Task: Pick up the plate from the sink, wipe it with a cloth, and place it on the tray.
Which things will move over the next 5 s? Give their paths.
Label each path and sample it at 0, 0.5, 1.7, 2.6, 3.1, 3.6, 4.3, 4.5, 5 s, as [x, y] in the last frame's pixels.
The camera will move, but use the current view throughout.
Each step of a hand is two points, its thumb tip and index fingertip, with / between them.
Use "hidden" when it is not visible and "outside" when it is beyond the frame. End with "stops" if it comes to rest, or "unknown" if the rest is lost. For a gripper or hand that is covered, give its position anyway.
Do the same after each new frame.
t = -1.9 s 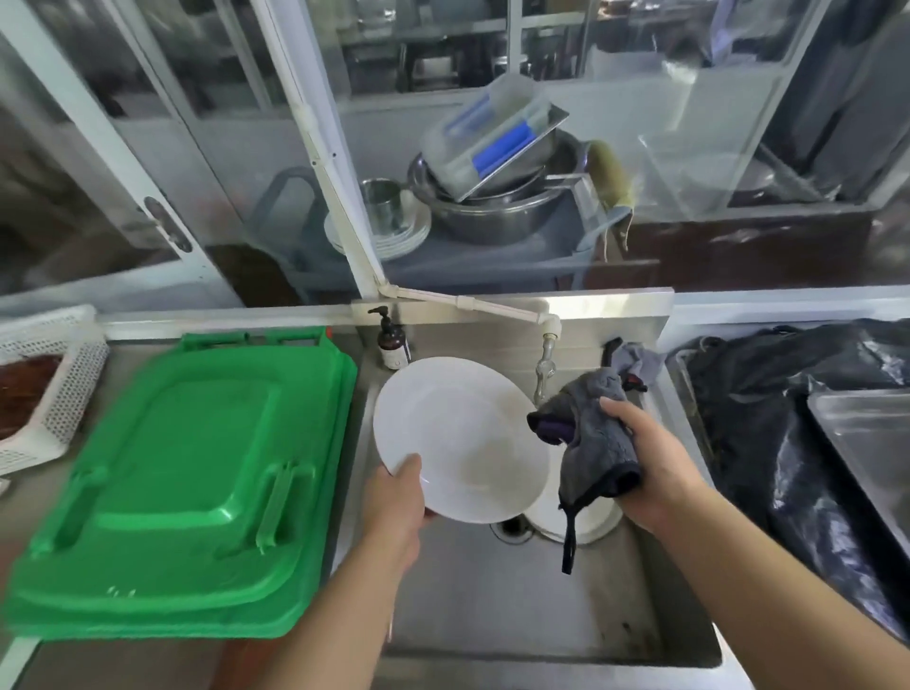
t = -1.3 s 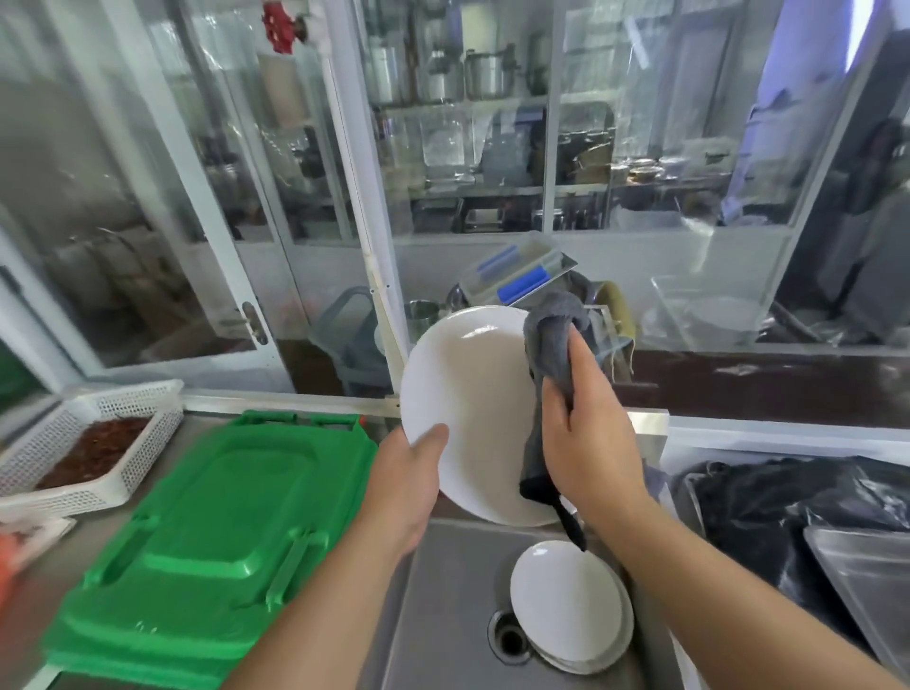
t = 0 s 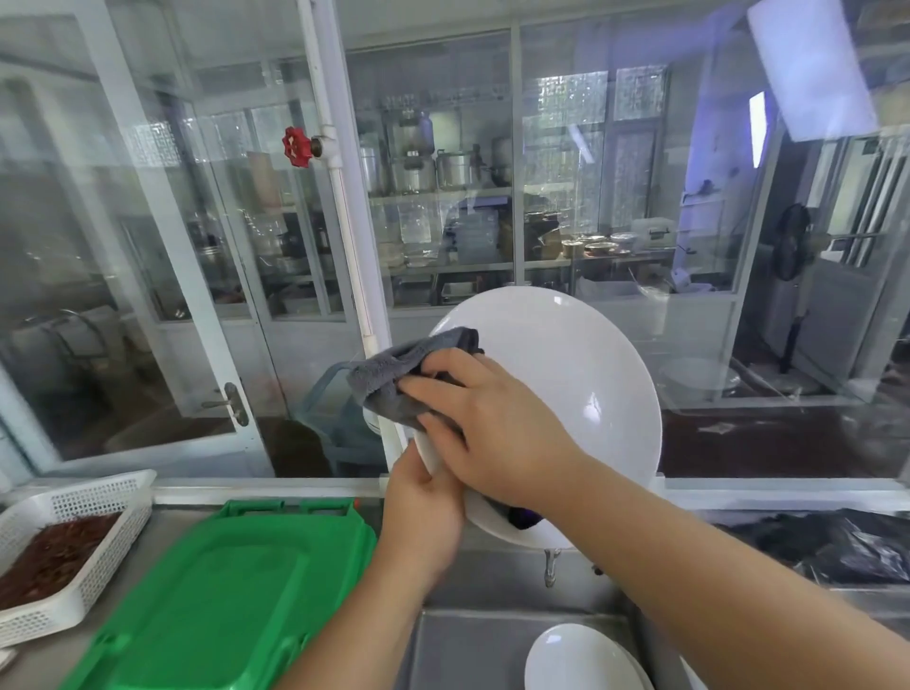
white round plate: [547, 410] [487, 396] [487, 397] [460, 394] [499, 432] [504, 471] [494, 446] [495, 440] [515, 438]
dark grey cloth: [419, 378] [547, 349] [493, 458] [560, 430] [600, 431] [596, 427] [576, 454] [532, 490] [544, 369]
left hand: [454, 438]/[469, 430] [436, 429]/[440, 406] [438, 442]/[439, 419] [429, 440]/[423, 413] [425, 418]/[441, 420] [426, 435]/[437, 433] [426, 448]/[440, 438] [431, 448]/[445, 440] [454, 450]/[464, 442]
right hand: [428, 413]/[403, 382] [542, 344]/[540, 316] [493, 469]/[474, 449] [545, 407]/[548, 409] [580, 416]/[582, 401] [567, 413]/[571, 373] [583, 450]/[581, 436] [533, 504]/[547, 507] [548, 355]/[538, 335]

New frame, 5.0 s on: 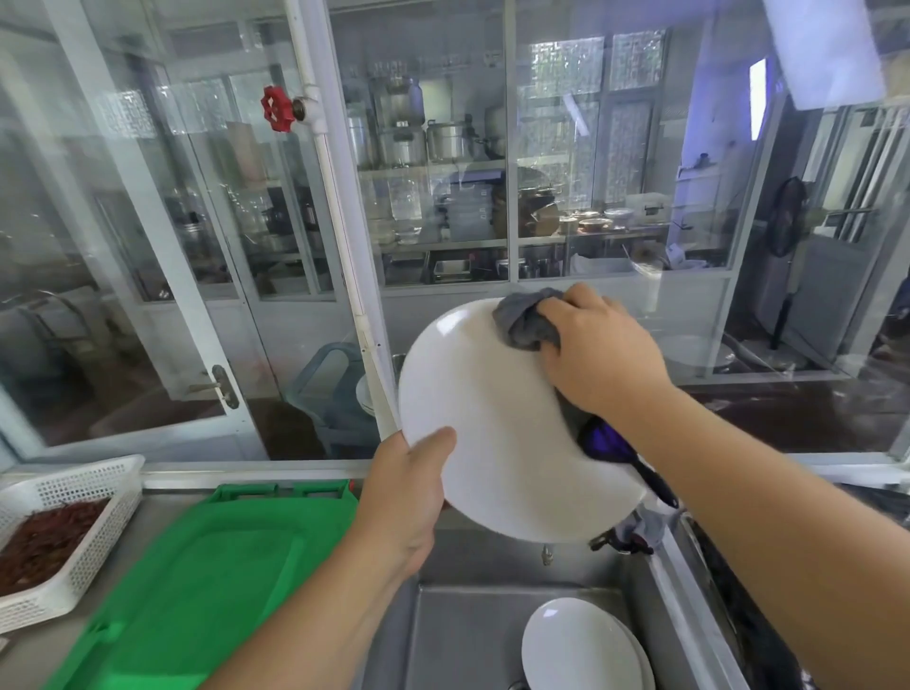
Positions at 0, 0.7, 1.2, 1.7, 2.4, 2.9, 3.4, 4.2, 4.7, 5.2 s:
white round plate: [519, 421] [498, 392] [503, 426] [542, 426] [494, 397] [502, 391] [515, 439] [525, 418] [514, 426] [505, 429]
dark grey cloth: [547, 349] [483, 474] [573, 400] [460, 390] [586, 437] [594, 430] [612, 419] [503, 434] [583, 406] [596, 514]
left hand: [455, 435]/[465, 427] [440, 418]/[448, 410] [448, 446]/[463, 437] [470, 440]/[484, 428] [456, 430]/[460, 417] [479, 417]/[482, 411] [437, 411]/[446, 409] [456, 434]/[474, 420] [457, 436]/[470, 425] [462, 443]/[475, 432]
right hand: [552, 333]/[542, 312] [493, 487]/[491, 491] [569, 376]/[574, 365] [470, 427]/[460, 378] [570, 407]/[565, 417] [572, 411]/[578, 409] [585, 399]/[589, 386] [503, 459]/[498, 401] [576, 384]/[589, 354] [578, 475]/[598, 496]

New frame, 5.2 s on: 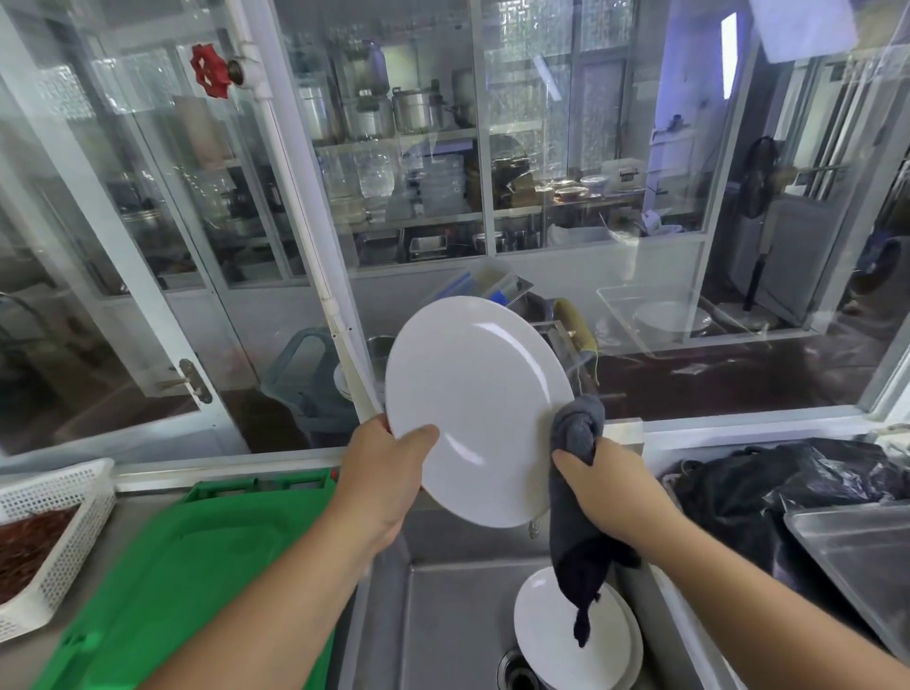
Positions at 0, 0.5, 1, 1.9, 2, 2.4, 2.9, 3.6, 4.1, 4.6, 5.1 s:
white round plate: [479, 411] [478, 395] [526, 427] [523, 432] [522, 436] [470, 432] [500, 457] [488, 458] [488, 442] [443, 401] [402, 366]
dark grey cloth: [577, 491] [575, 425] [610, 454] [645, 522] [645, 524] [643, 429] [413, 354] [525, 357] [423, 351] [536, 363] [496, 467]
left hand: [435, 429]/[448, 416] [431, 411]/[438, 404] [444, 474]/[473, 438] [447, 421]/[465, 413] [445, 425]/[462, 415] [416, 433]/[425, 408] [463, 445]/[470, 416] [449, 456]/[455, 418] [460, 440]/[465, 408] [418, 412]/[408, 379] [386, 388]/[374, 353]
right hand: [558, 453]/[579, 472] [581, 381]/[557, 397] [581, 380]/[553, 389] [622, 417]/[572, 403] [621, 399]/[573, 400] [643, 372]/[625, 392] [424, 386]/[418, 356] [512, 318]/[518, 346] [438, 365]/[425, 331] [536, 321]/[529, 346] [503, 432]/[508, 393]

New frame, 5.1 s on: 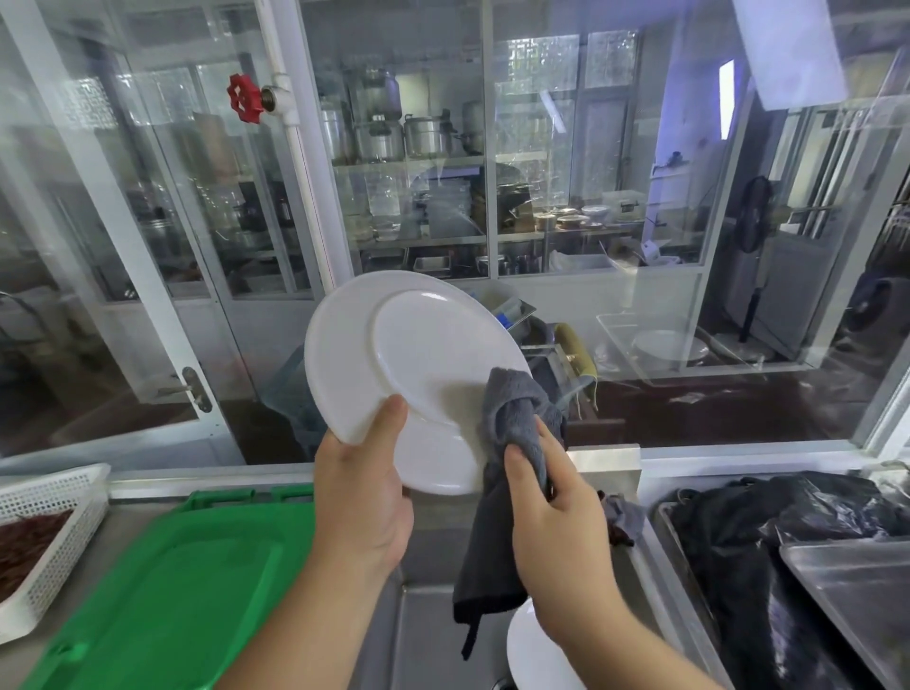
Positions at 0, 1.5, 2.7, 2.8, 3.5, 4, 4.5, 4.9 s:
white round plate: [418, 383] [504, 480] [471, 411] [468, 408] [464, 416] [460, 393] [421, 358] [435, 362]
dark grey cloth: [503, 484] [635, 446] [468, 392] [468, 364] [504, 414] [506, 340] [517, 481] [559, 494]
left hand: [403, 403]/[392, 369] [435, 423]/[448, 406] [435, 409]/[443, 385] [439, 406]/[445, 384] [456, 409]/[459, 390] [440, 405]/[440, 377] [422, 388]/[420, 358] [437, 403]/[434, 395]
right hand: [512, 450]/[517, 413] [599, 381]/[574, 395] [462, 394]/[445, 354] [461, 367]/[448, 327] [495, 395]/[490, 354] [489, 289]/[477, 298] [517, 412]/[503, 441] [531, 438]/[530, 463]

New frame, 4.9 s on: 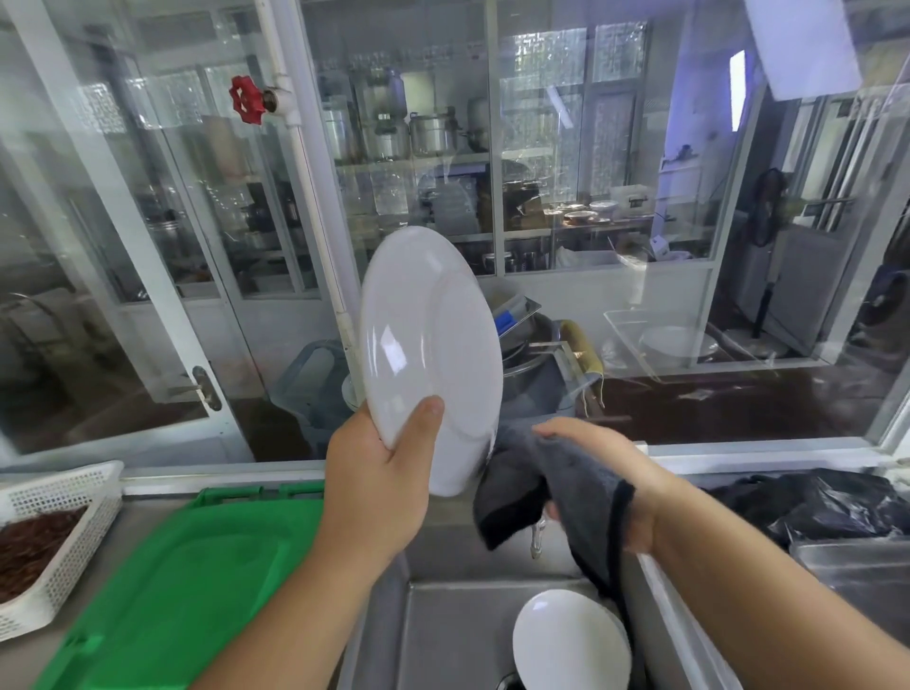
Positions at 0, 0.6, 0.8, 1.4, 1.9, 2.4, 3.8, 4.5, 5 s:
white round plate: [431, 360] [514, 415] [517, 425] [545, 435] [575, 486] [632, 554] outside outside outside
dark grey cloth: [557, 491] [596, 470] [599, 481] [637, 512] [685, 569] [790, 617] outside outside outside
left hand: [432, 400]/[430, 393] [459, 501]/[501, 437] [465, 510]/[512, 457] [414, 413]/[415, 392] [485, 465]/[486, 464] [537, 502]/[552, 496] outside outside outside
right hand: [529, 435]/[528, 460] [602, 325]/[536, 385] [592, 382]/[553, 411] [643, 418]/[595, 418] [667, 457]/[639, 468] [758, 558]/[751, 552] outside outside outside

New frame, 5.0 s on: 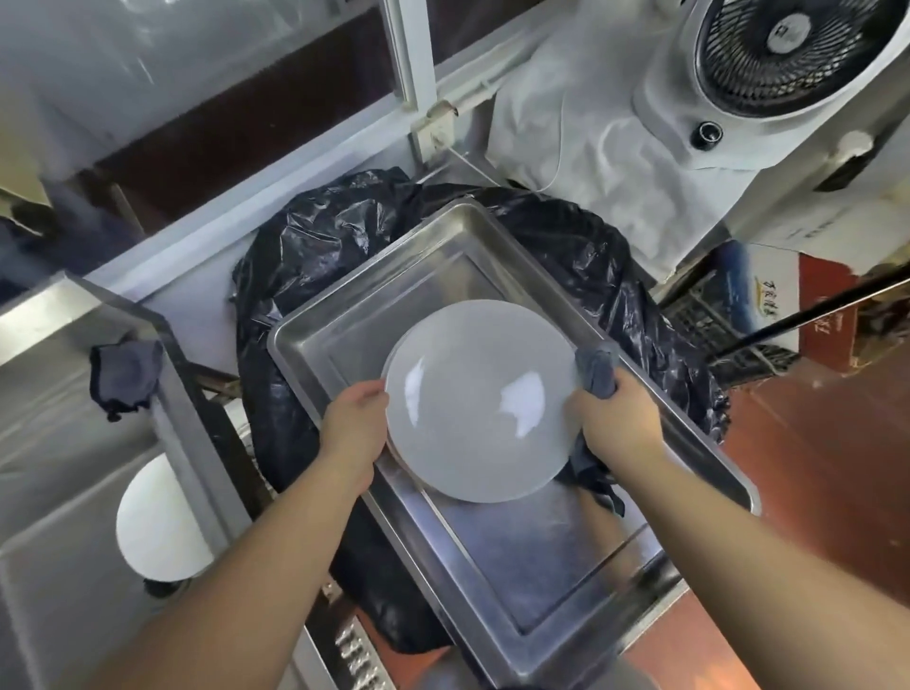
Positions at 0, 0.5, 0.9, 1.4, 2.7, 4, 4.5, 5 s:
white round plate: [483, 400] [476, 396] [470, 399] [463, 375] stops
dark grey cloth: [594, 413] [584, 398] [575, 397] [624, 417] outside outside outside outside
left hand: [393, 393]/[396, 382] [379, 387]/[393, 380] [368, 394]/[383, 394] [373, 402]/[386, 399] outside outside outside outside
right hand: [585, 405]/[588, 403] [578, 395]/[578, 385] [571, 393]/[578, 387] [609, 386]/[626, 407] outside outside outside outside

